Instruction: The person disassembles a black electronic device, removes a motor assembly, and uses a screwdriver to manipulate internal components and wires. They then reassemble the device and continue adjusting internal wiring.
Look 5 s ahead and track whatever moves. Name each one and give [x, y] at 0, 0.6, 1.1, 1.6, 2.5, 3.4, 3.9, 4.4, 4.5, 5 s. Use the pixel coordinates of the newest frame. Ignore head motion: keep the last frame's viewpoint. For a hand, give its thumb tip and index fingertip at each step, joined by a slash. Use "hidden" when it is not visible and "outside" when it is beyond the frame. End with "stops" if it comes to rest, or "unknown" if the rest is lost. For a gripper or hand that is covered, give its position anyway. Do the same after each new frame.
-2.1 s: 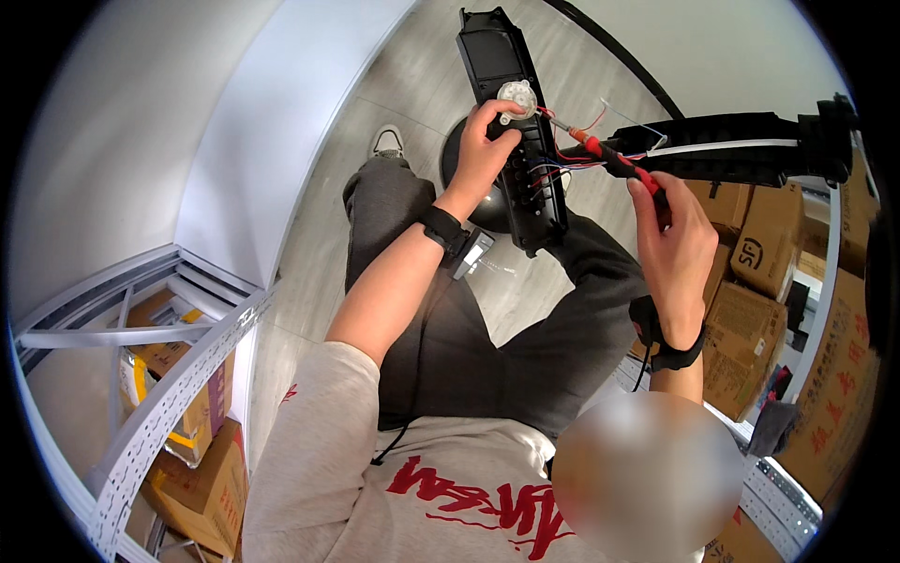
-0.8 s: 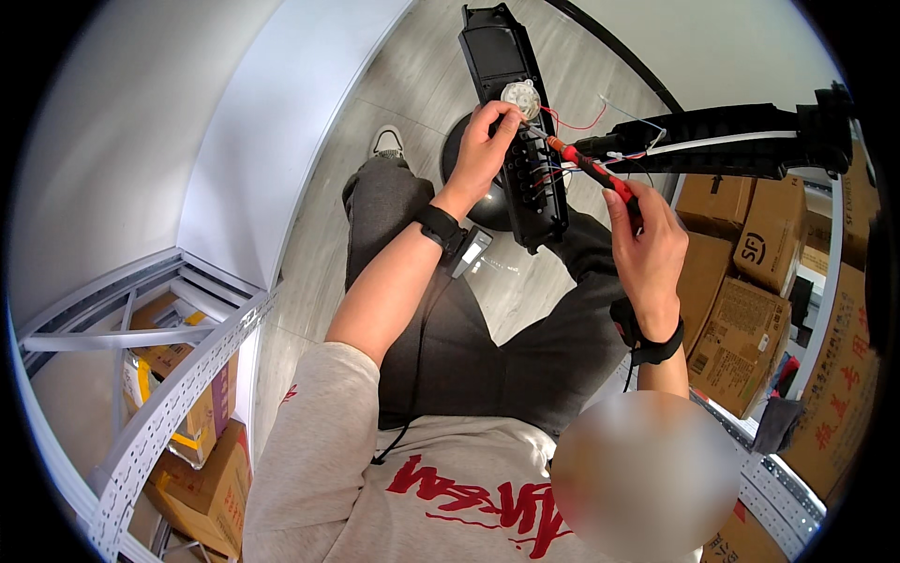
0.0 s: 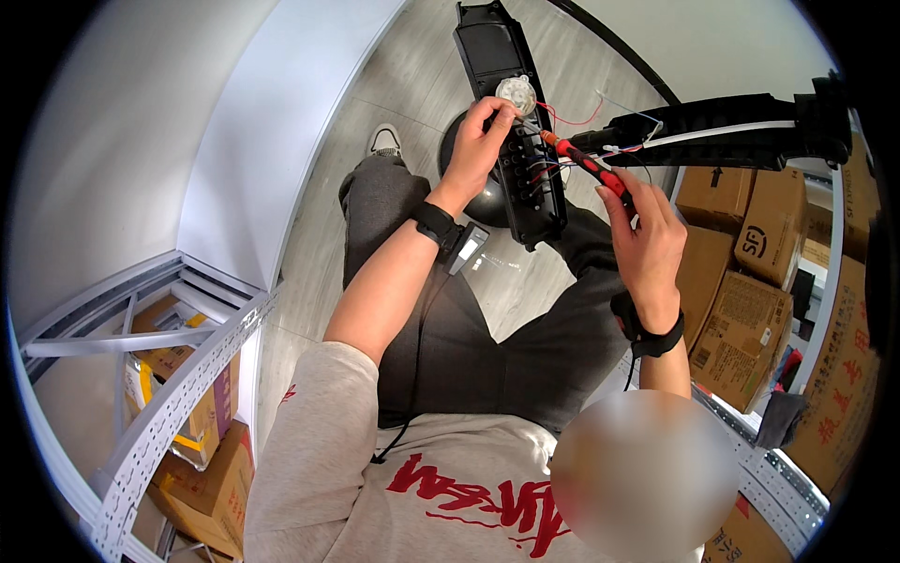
left hand: [510, 109]/[518, 112] [513, 130]/[520, 107] stops
right hand: [603, 190]/[619, 172] [613, 184]/[626, 166] [603, 180]/[614, 166] [595, 172]/[611, 165] [605, 162]/[624, 160] [605, 158]/[621, 152] [603, 157]/[622, 158] [598, 160]/[615, 154] [601, 160]/[619, 156] [597, 165]/[609, 147]

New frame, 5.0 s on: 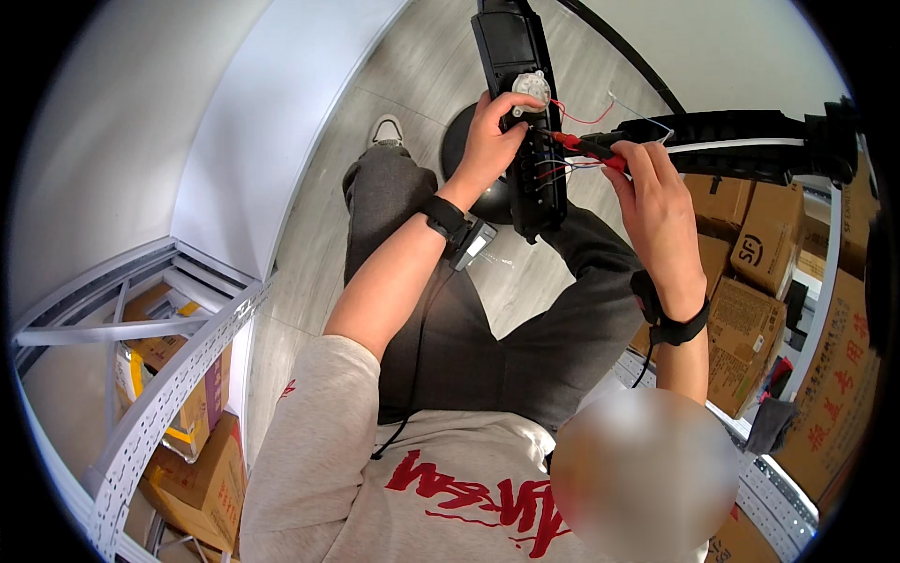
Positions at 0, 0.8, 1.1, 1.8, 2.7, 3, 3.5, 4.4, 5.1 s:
red and black screwdriver: [588, 148] [591, 145] [590, 145] [593, 150] [593, 148] [591, 145] [591, 149] [603, 219] [602, 219]
right hand: [610, 167]/[622, 151] [618, 157]/[637, 162] [617, 157]/[634, 157] [618, 163]/[636, 160] [617, 163]/[633, 160] [619, 157]/[640, 174] [616, 163]/[633, 163] [624, 236]/[636, 222] [621, 234]/[632, 223]

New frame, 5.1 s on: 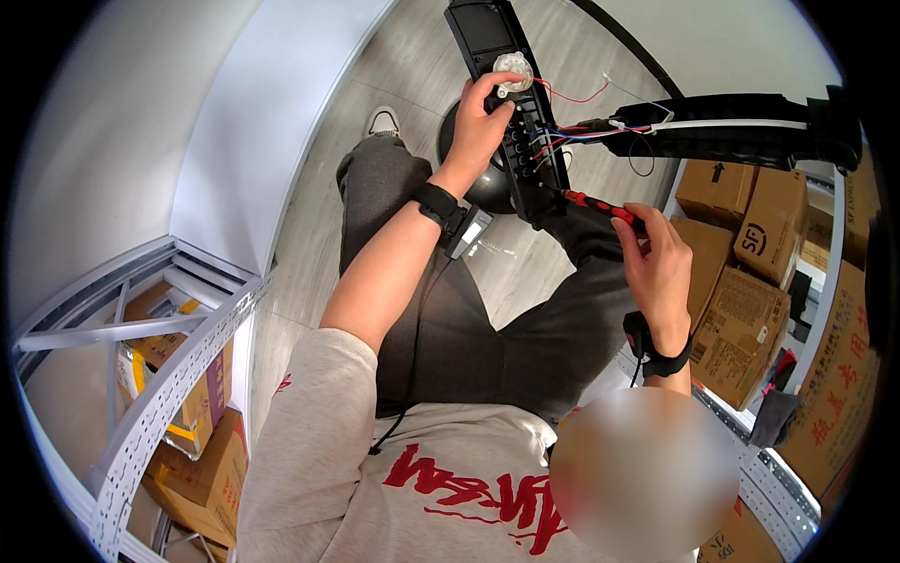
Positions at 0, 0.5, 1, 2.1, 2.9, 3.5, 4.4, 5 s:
red and black screwdriver: [600, 205] [599, 206] [591, 203] [597, 201] [591, 166] [585, 139] [582, 130] [579, 116]
left hand: [513, 105]/[518, 79] [515, 107]/[519, 80] [513, 107]/[520, 81] [514, 106]/[524, 83] [523, 111]/[534, 89] stops

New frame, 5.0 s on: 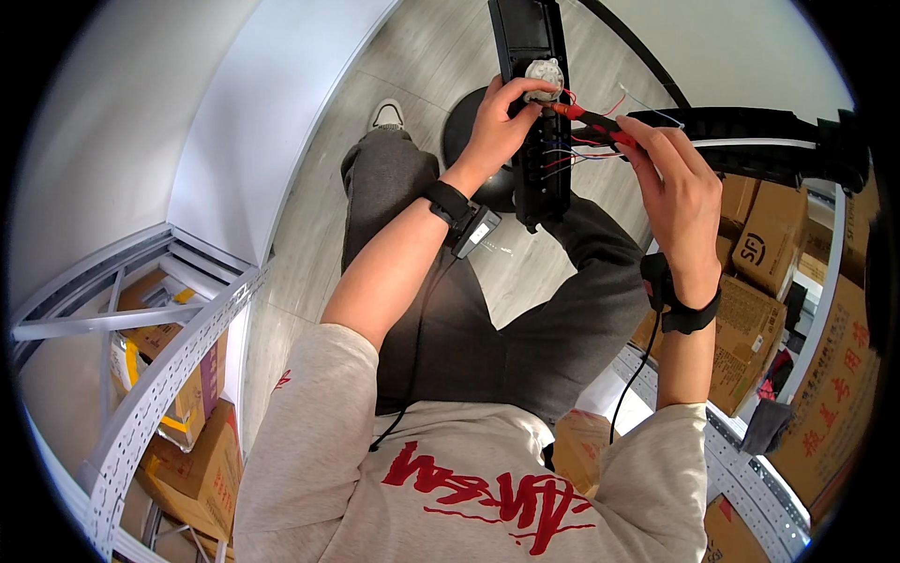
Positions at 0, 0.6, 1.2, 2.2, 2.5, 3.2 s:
red and black screwdriver: [595, 121] [594, 118] [631, 94] [629, 91] [647, 90] [689, 185]
black control panel with white motor and wires: [536, 107] [537, 108] [538, 107] [540, 113] [529, 105] [496, 58]
left hand: [538, 107]/[552, 88] [537, 106]/[549, 88] [541, 108]/[554, 90] [542, 109]/[554, 94] [533, 104]/[538, 75] [501, 79]/[481, 38]
right hand: [629, 145]/[628, 121] [629, 141]/[631, 120] [654, 119]/[664, 98] [655, 110]/[656, 86] [683, 126]/[696, 103] [740, 228]/[720, 209]

